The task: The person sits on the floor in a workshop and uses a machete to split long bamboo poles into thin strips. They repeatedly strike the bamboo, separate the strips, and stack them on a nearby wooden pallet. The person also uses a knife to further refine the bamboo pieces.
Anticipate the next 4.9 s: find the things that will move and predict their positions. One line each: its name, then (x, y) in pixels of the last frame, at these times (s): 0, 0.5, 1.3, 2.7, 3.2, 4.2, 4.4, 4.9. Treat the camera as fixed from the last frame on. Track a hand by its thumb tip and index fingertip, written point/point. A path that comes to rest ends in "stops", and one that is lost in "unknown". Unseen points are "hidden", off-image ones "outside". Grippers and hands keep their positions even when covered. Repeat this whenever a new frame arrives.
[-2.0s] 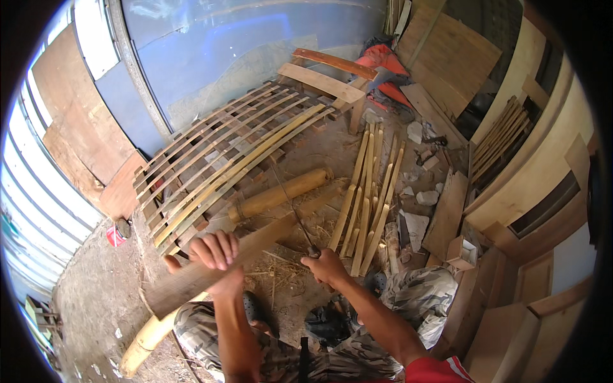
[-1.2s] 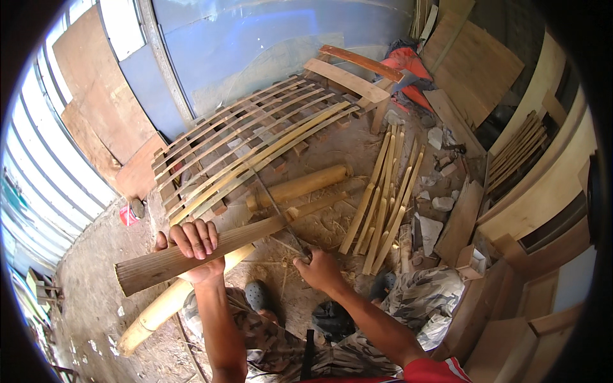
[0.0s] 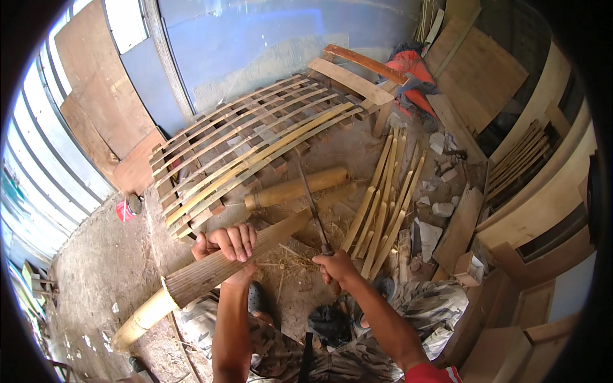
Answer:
wide split bamboo strip: (268, 237) (265, 230) (261, 229) (257, 227) (263, 226) (264, 230) (262, 228) (268, 229)
dark-bladed machete: (316, 216) (318, 212) (311, 214) (295, 243) (316, 209) stops
left hand: (194, 233)/(231, 260) (198, 223)/(231, 250) (189, 226)/(219, 249) (186, 224)/(215, 247) (192, 222)/(224, 247) (180, 228)/(217, 253) (180, 225)/(216, 252) (181, 231)/(218, 257)
right hand: (316, 259)/(321, 269) (321, 254)/(327, 262) (317, 255)/(325, 261) (313, 258)/(322, 260) (321, 248)/(324, 257) (326, 245)/(335, 250) (317, 248)/(325, 260) (327, 252)/(337, 256)

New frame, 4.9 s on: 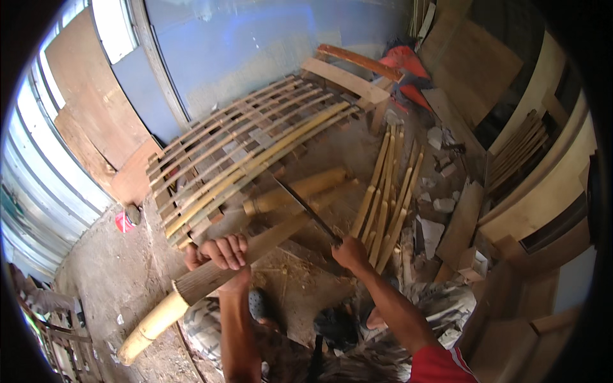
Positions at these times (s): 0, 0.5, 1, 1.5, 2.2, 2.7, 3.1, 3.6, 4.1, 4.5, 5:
wide split bamboo strip: (268, 239) (261, 240) (261, 239) (266, 236) (252, 244) (245, 249) (248, 244) (247, 235) (250, 245) (250, 247) (258, 237)
dark-bladed machete: (312, 214) (270, 238) (286, 245) (312, 221) (301, 225) (323, 232) (312, 245) (261, 251) (262, 247) (285, 233) (296, 225)
left hand: (180, 245)/(219, 271) (176, 242)/(217, 268) (173, 243)/(211, 269) (165, 243)/(203, 267) (144, 252)/(177, 277) (150, 257)/(184, 281) (145, 256)/(176, 272) (156, 255)/(174, 251) (180, 272)/(195, 267) (163, 278)/(177, 273) (181, 265)/(191, 264)
right hand: (329, 256)/(339, 260) (312, 262)/(321, 265) (308, 265)/(317, 266) (316, 257)/(326, 267) (308, 267)/(316, 274) (338, 256)/(344, 258) (336, 265)/(341, 271) (297, 282)/(306, 275) (296, 274)/(305, 269) (306, 276)/(314, 272) (315, 266)/(321, 259)

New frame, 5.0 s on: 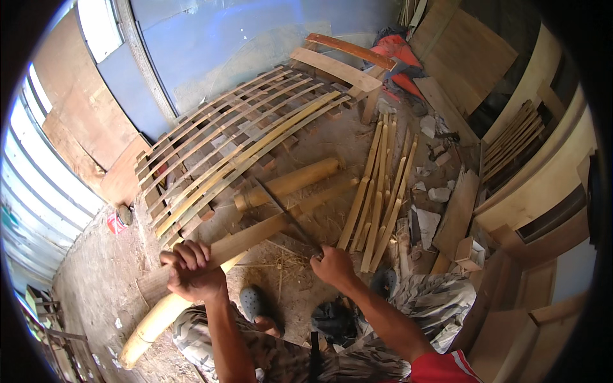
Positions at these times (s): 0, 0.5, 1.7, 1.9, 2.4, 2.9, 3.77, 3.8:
wide split bamboo strip: (249, 237) (242, 238) (247, 248) (250, 252) (245, 255) stops
dark-bladed machete: (290, 219) (291, 217) (268, 245) (300, 222) (289, 235) (270, 249) (285, 236) (280, 245)
left hand: (170, 270)/(181, 269) (160, 271)/(175, 264) (174, 249)/(206, 269) (179, 253)/(210, 273) (167, 264)/(198, 282) (172, 264)/(205, 282) (164, 266)/(193, 283) (163, 265)/(193, 283)
right hand: (311, 261)/(318, 253) (314, 258)/(323, 253) (317, 269)/(321, 258) (328, 256)/(335, 250) (326, 269)/(332, 265) (310, 271)/(319, 267) stops

